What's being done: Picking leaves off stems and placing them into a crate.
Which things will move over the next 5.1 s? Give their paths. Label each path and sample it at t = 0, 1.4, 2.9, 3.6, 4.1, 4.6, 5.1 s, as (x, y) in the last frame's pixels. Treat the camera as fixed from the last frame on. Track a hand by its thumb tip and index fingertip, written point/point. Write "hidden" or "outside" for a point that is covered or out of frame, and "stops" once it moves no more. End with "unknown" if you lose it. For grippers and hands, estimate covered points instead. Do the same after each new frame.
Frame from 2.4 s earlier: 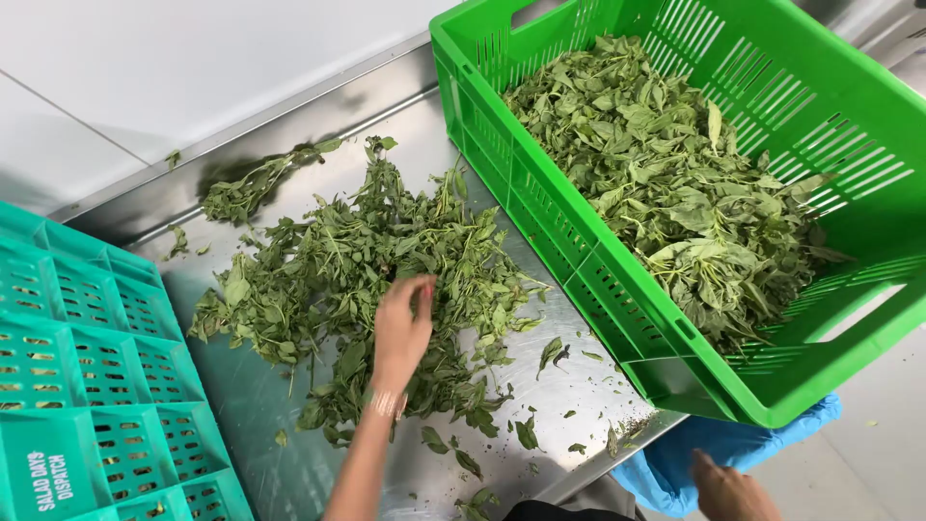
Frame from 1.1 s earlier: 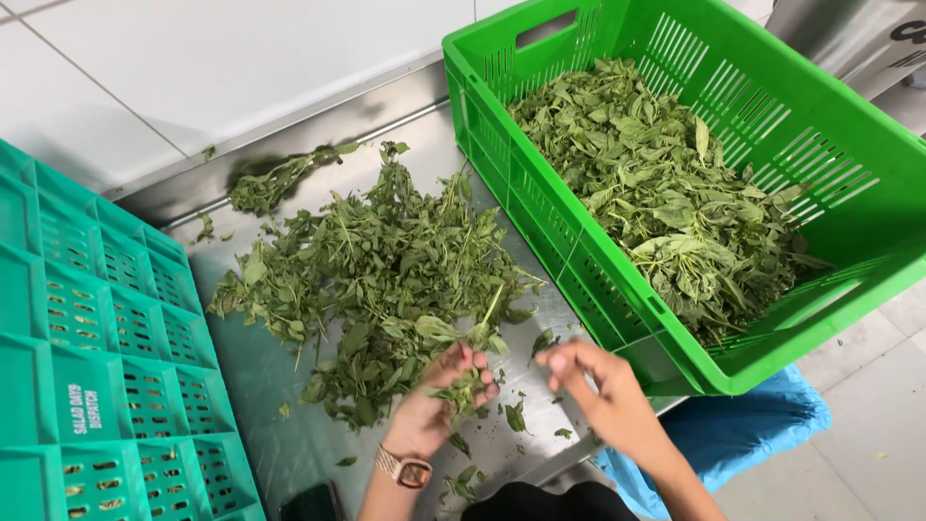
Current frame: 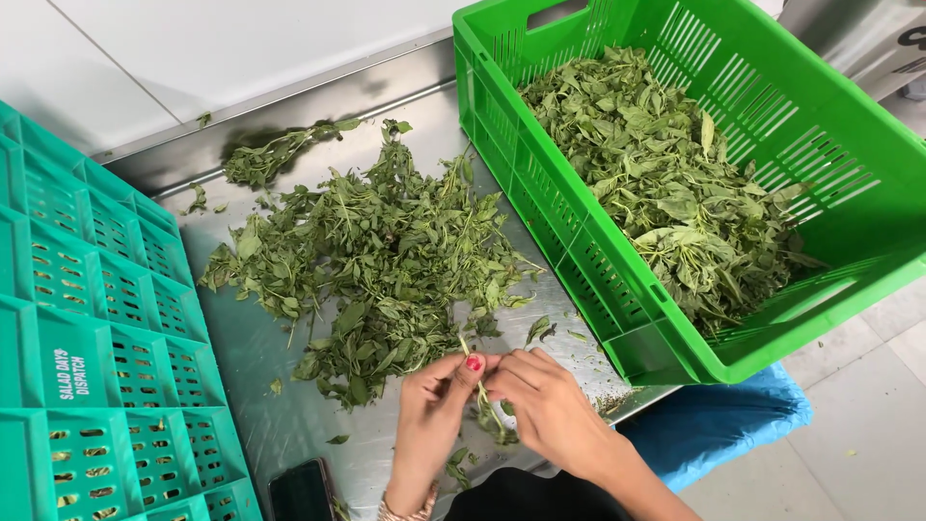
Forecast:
leafy herb sprig: (482, 391) (484, 373) (456, 436) (489, 380) (488, 381) (491, 390) (501, 406)
left hand: (477, 362)/(494, 361) (487, 372)/(506, 388) (394, 346)/(397, 347) (478, 378)/(484, 369) (481, 374)/(484, 371) (479, 400)/(481, 394) (482, 411)/(477, 405)
right hand: (514, 402)/(496, 393) (499, 433)/(500, 423) (486, 423)/(474, 412) (507, 377)/(507, 367) (510, 378)/(504, 366) (530, 417)/(505, 403) (503, 412)/(502, 406)

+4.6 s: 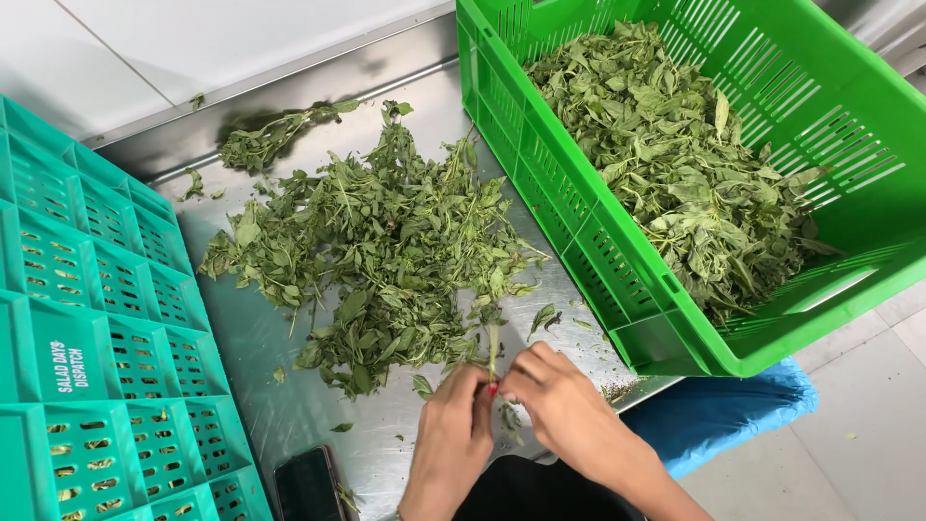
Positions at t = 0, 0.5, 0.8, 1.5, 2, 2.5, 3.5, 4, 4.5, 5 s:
leafy herb sprig: (496, 382) (506, 397) (493, 404) (469, 395) (482, 395) (489, 400) (499, 426) (468, 378) (490, 396) (491, 406)
left hand: (484, 391)/(486, 386) (486, 403)/(482, 396) (491, 401)/(491, 398) (462, 371)/(470, 370) (465, 386)/(485, 364) (487, 399)/(496, 385) (500, 398)/(517, 383) (451, 367)/(474, 359) (474, 371)/(508, 363) (469, 374)/(505, 351)
right hand: (535, 409)/(510, 395) (508, 404)/(506, 397) (508, 404)/(510, 401) (574, 419)/(561, 403) (500, 397)/(494, 384) (511, 406)/(502, 380) (587, 421)/(588, 420) (611, 420)/(606, 398) (498, 436)/(496, 377) (506, 413)/(508, 389)

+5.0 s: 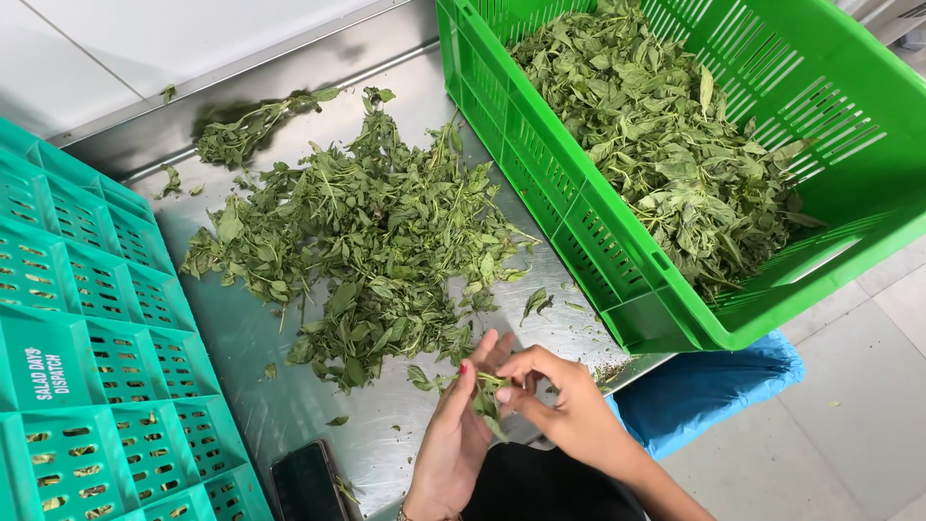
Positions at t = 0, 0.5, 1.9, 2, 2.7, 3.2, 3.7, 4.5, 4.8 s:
leafy herb sprig: (486, 394) (475, 379) (439, 372) (441, 371) (445, 374) (505, 377) hidden hidden hidden
left hand: (463, 363)/(498, 338) (460, 375)/(473, 362) (458, 378)/(478, 384) (458, 376)/(479, 383) (453, 379)/(472, 375) (501, 397)/(514, 395) (418, 364)/(423, 338) (424, 244)/(418, 242) (418, 250)/(412, 241)
right hand: (502, 399)/(503, 375) (526, 386)/(508, 381) (491, 412)/(474, 402) (495, 397)/(473, 392) (780, 225)/(801, 190) (507, 376)/(502, 356) (614, 382)/(619, 373) (577, 422)/(575, 401) (569, 422)/(565, 404)

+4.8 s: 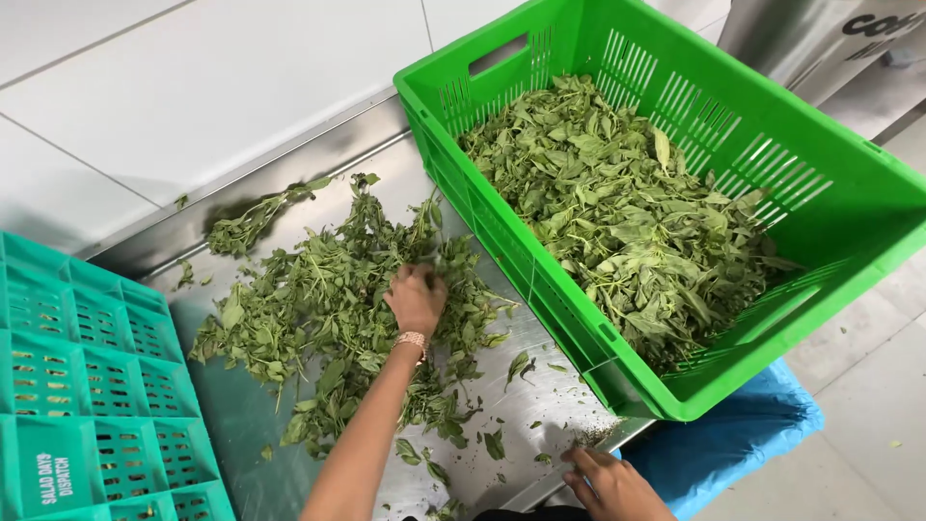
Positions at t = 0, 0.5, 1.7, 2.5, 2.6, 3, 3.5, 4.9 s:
leafy herb sprig: (424, 278) (457, 319) (482, 449) (464, 424) (464, 421) (475, 436) (474, 447) (445, 438)
left hand: (436, 281)/(430, 271) (437, 303)/(455, 270) (478, 433)/(501, 425) (433, 421)/(452, 396) (437, 423)/(449, 407) (471, 448)/(465, 424) (465, 444)/(456, 433) (425, 432)/(420, 411)
right hand: (566, 476)/(564, 456) (532, 421)/(522, 406) (537, 398)/(525, 386) (507, 436)/(499, 430) (520, 419)/(506, 427) (527, 435)/(520, 425) (511, 466)/(514, 448) (586, 469)/(587, 460)

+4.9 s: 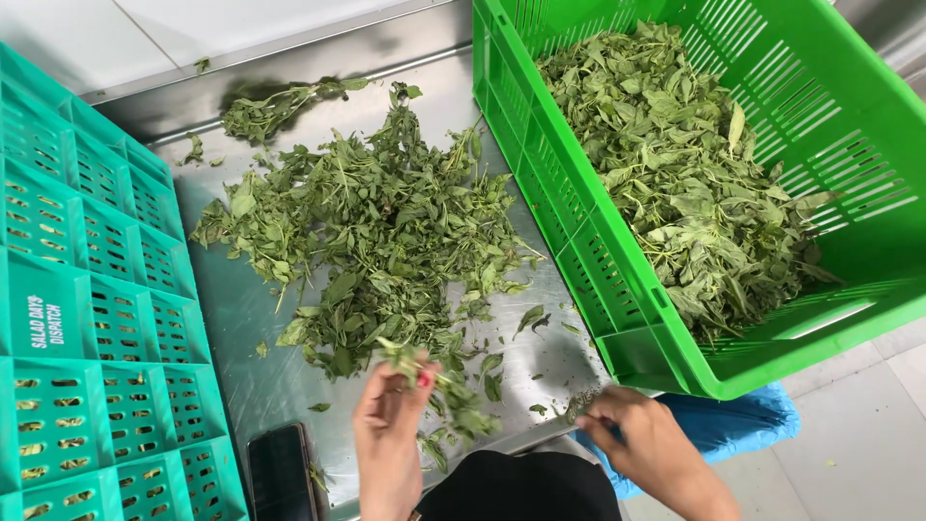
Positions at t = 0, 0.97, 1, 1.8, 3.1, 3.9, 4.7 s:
leafy herb sprig: (441, 388) (483, 399) (484, 399) (483, 401) (481, 418) (484, 421) (452, 473)
left hand: (421, 381)/(417, 361) (457, 373)/(455, 372) (457, 374)/(455, 373) (463, 386)/(467, 375) (469, 395)/(486, 390) (484, 403)/(480, 395) (480, 424)/(459, 450)
right hand: (584, 425)/(586, 417) (520, 422)/(505, 389) (518, 423)/(504, 389) (518, 453)/(517, 423) (601, 382)/(585, 381) (498, 419)/(501, 410) (500, 473)/(488, 451)

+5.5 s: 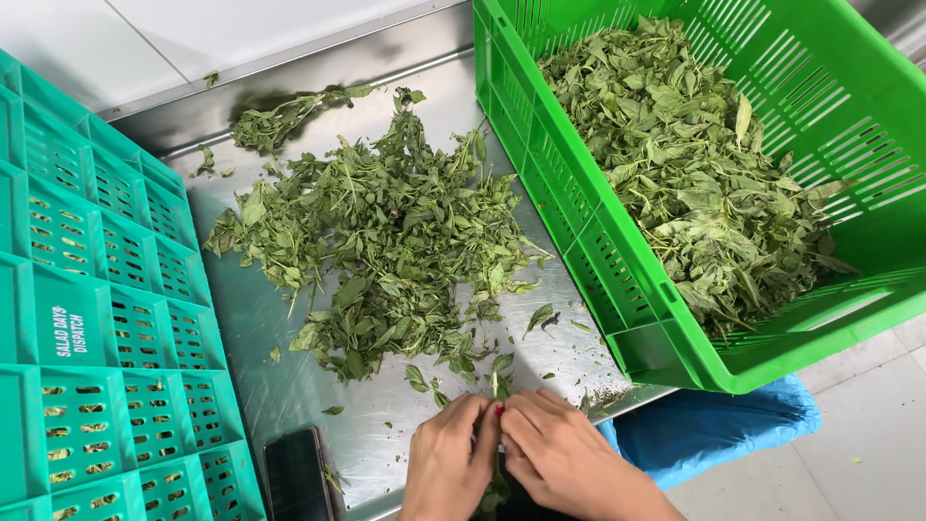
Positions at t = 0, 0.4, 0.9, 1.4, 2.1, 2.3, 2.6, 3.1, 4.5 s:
leafy herb sprig: (495, 434) (470, 409) (497, 408) (494, 433) (416, 413) (442, 421) (457, 423) (454, 421) (476, 406)
left hand: (493, 408)/(486, 417) (448, 379)/(468, 374) (476, 384)/(498, 377) (484, 395)/(490, 396) (366, 364)/(396, 366) (390, 364)/(422, 368) (409, 359)/(439, 364) (414, 371)/(439, 376) (469, 393)/(474, 366)
right hand: (509, 450)/(511, 429) (623, 366)/(620, 368) (500, 411)/(497, 384) (521, 441)/(506, 431) (540, 454)/(545, 459) (738, 345)/(728, 350) (639, 339)/(632, 317) (471, 414)/(460, 430) (482, 413)/(471, 430)

